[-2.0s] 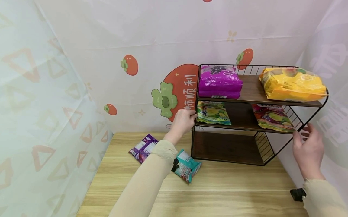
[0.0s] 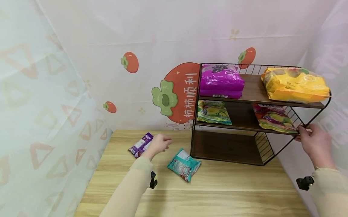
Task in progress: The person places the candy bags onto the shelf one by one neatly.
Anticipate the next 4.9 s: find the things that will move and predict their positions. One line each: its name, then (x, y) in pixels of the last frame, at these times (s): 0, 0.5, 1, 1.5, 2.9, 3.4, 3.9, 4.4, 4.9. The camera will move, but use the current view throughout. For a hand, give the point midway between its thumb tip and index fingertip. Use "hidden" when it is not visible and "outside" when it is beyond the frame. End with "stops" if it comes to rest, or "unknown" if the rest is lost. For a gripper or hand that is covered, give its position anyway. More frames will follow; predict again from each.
purple Fox's candy bag: (142, 145) (142, 145) (142, 145) (146, 146) (149, 151) (155, 151) (158, 157) (161, 163) (158, 166)
left hand: (170, 141) (152, 148) (143, 155) (140, 157) (141, 163) (142, 163) (146, 165) (148, 171) (143, 174)

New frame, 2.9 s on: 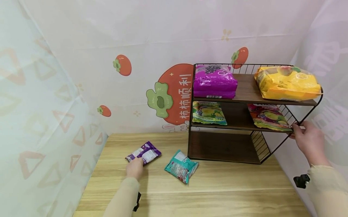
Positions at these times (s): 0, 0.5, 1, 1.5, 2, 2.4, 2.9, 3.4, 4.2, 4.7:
purple Fox's candy bag: (144, 154) (150, 154) (152, 160) (156, 167) (153, 170) (151, 172) (151, 172) (151, 173) (155, 173) (157, 173)
left hand: (137, 166) (138, 167) (143, 169) (145, 175) (140, 178) (136, 177) (138, 179) (138, 180) (145, 177) (148, 174)

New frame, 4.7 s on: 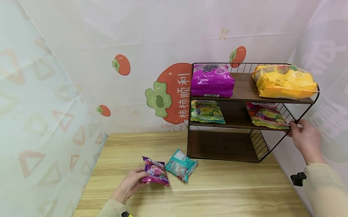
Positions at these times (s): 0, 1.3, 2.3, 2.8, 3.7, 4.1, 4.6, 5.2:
purple Fox's candy bag: (156, 172) (170, 174) (184, 172) (191, 173) (198, 167) (201, 164) (201, 159) (197, 159)
left hand: (147, 173) (164, 171) (179, 170) (186, 169) (194, 163) (196, 159) (196, 155) (192, 156)

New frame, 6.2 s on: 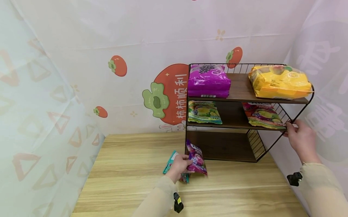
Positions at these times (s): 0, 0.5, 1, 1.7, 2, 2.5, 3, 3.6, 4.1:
purple Fox's candy bag: (196, 159) (196, 158) (198, 161) (199, 160) (198, 159) (198, 155) (201, 152) (200, 148) (201, 145)

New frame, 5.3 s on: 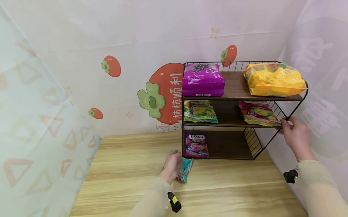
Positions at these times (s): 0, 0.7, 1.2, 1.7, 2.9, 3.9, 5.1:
teal Fox's candy bag: (181, 168) (178, 167) (178, 167) (181, 170) (184, 168) (196, 179) (195, 194)
left hand: (176, 153) (167, 158) (163, 165) (166, 171) (170, 165) (186, 168) (198, 179)

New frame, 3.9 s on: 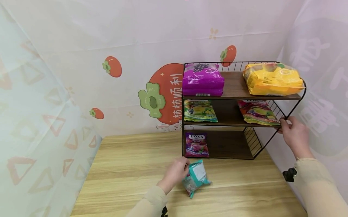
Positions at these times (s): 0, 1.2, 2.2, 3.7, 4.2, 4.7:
teal Fox's candy bag: (196, 178) (195, 193) (190, 188) (198, 186) stops
left hand: (186, 167) (198, 178) (184, 174) (196, 169) (188, 159) (179, 141)

